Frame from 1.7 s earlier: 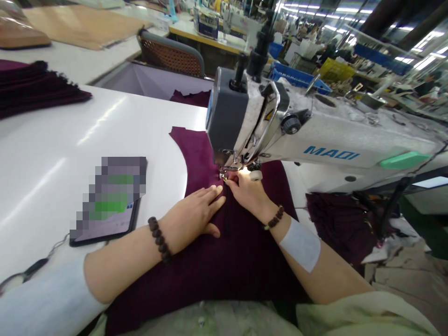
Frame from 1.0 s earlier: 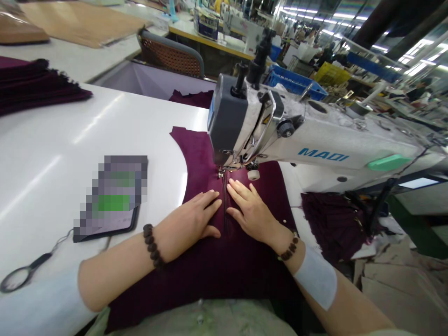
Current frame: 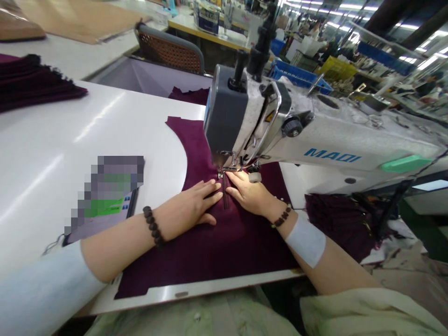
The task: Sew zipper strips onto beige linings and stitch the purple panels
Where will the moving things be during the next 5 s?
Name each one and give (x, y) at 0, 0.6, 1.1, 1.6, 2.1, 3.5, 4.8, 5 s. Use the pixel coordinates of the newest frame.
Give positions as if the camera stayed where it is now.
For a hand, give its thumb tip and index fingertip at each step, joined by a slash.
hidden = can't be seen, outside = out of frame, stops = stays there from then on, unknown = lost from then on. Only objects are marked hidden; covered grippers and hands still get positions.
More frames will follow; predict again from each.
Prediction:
purple fabric panel with zipper: (223, 210) (223, 201) (222, 190) (224, 183) (223, 180) (226, 208) (222, 204) (222, 204)
left hand: (216, 221)/(222, 196) (218, 236)/(223, 212) (218, 218)/(224, 198) (218, 204)/(222, 187) (218, 196)/(221, 183) (219, 198)/(216, 184) (223, 203)/(215, 180) (222, 204)/(215, 182)
right hand: (227, 188)/(224, 173) (231, 203)/(226, 184) (230, 189)/(225, 173) (229, 180)/(228, 183) (233, 177)/(228, 177) (229, 200)/(228, 183) (227, 190)/(225, 174) (227, 192)/(225, 175)

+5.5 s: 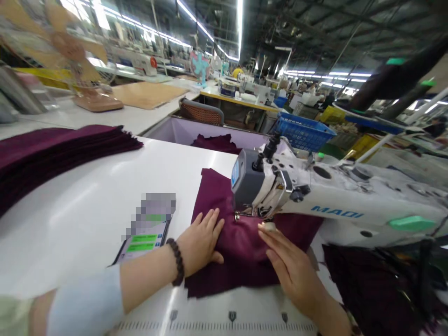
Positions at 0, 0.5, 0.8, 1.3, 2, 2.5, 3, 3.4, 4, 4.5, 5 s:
purple fabric panel with zipper: (237, 238) (220, 160) hidden hidden hidden hidden hidden hidden hidden hidden hidden
left hand: (223, 248)/(223, 214) (150, 203)/(151, 186) (87, 262)/(102, 243) (91, 236)/(112, 233) (106, 229)/(114, 232) (111, 234)/(131, 222) (114, 233)/(133, 217) stops
right hand: (267, 249)/(256, 231) (235, 320)/(217, 317) (191, 310)/(182, 288) (150, 288)/(152, 269) (149, 287)/(151, 267) (150, 281)/(157, 259) (138, 267)/(148, 244) (136, 277)/(144, 251) (140, 271)/(150, 250) (141, 271)/(152, 253) (136, 274)/(144, 250)

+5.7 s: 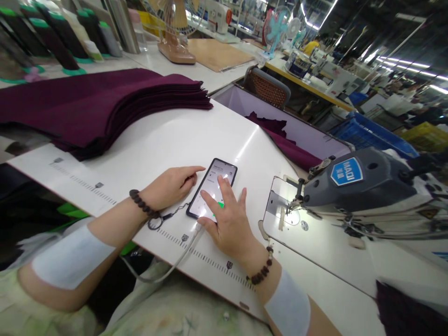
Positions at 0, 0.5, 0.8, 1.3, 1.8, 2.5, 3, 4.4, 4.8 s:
right hand: (197, 218)/(202, 193) (195, 217)/(201, 193) (198, 230)/(200, 209) (225, 217)/(221, 209) (225, 217)/(221, 212) (220, 215)/(217, 204) (216, 214)/(216, 191) (216, 213)/(219, 190) (208, 214)/(209, 194)

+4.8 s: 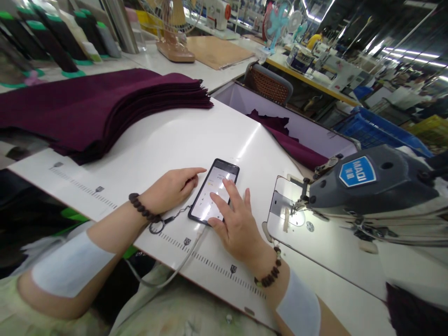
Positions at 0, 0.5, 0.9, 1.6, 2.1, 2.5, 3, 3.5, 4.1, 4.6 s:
black smartphone with lanyard: (214, 191) (214, 191) (214, 191) (214, 191) (214, 191) (216, 193) (214, 193) (218, 189) (192, 192) (193, 191)
left hand: (198, 179)/(205, 171) (198, 179)/(205, 171) (197, 179)/(205, 171) (197, 179)/(205, 171) (198, 178)/(204, 171) (206, 187)/(202, 168) (210, 219)/(208, 184) (212, 212)/(207, 176) (185, 199)/(175, 164) (186, 189)/(177, 161)
right hand: (210, 218)/(211, 196) (198, 222)/(203, 197) (211, 217)/(213, 198) (211, 220)/(213, 200) (245, 245)/(241, 222) (290, 327)/(295, 297) (295, 325)/(297, 299) (303, 316)/(301, 290) stops

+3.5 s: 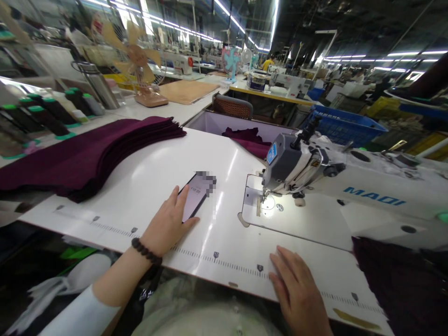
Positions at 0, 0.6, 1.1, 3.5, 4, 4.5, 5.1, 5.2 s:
black smartphone with lanyard: (195, 196) (173, 203) (175, 202) hidden hidden hidden (140, 190) (140, 190)
beige lining piece: hidden hidden hidden outside outside outside (281, 256) (285, 256)
left hand: (193, 215)/(184, 188) (166, 208)/(156, 185) (167, 201)/(158, 182) unknown
right hand: (274, 275)/(273, 257) (275, 273)/(272, 257) (275, 274)/(272, 258) outside unknown

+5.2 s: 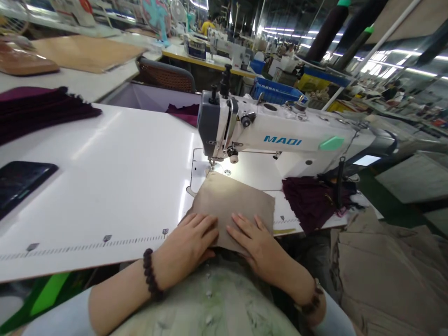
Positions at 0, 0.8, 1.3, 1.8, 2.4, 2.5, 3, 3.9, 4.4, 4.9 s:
black smartphone with lanyard: (19, 186) (19, 186) (19, 186) (19, 186) (19, 186) (19, 186) (19, 186) outside (70, 195) (80, 193)
beige lining piece: (231, 211) (214, 198) (214, 202) (236, 211) (239, 214) (239, 211) (236, 203) (231, 195) (229, 196) (233, 203)
left hand: (212, 249)/(216, 236) (179, 214)/(174, 223) (173, 216)/(165, 224) (196, 197)/(206, 191) (209, 194)/(210, 183) (210, 191)/(210, 179) (198, 189)/(199, 176) (18, 211)/outside (94, 207)/(64, 179) (188, 225)/(200, 209)
right hand: (241, 253)/(228, 230) (240, 220)/(245, 227) (240, 217)/(249, 224) (230, 229)/(213, 224) (215, 207)/(211, 190) (214, 202)/(211, 186) (214, 191)/(211, 178) (210, 231)/(202, 216) (207, 216)/(204, 199) (226, 198)/(213, 188)

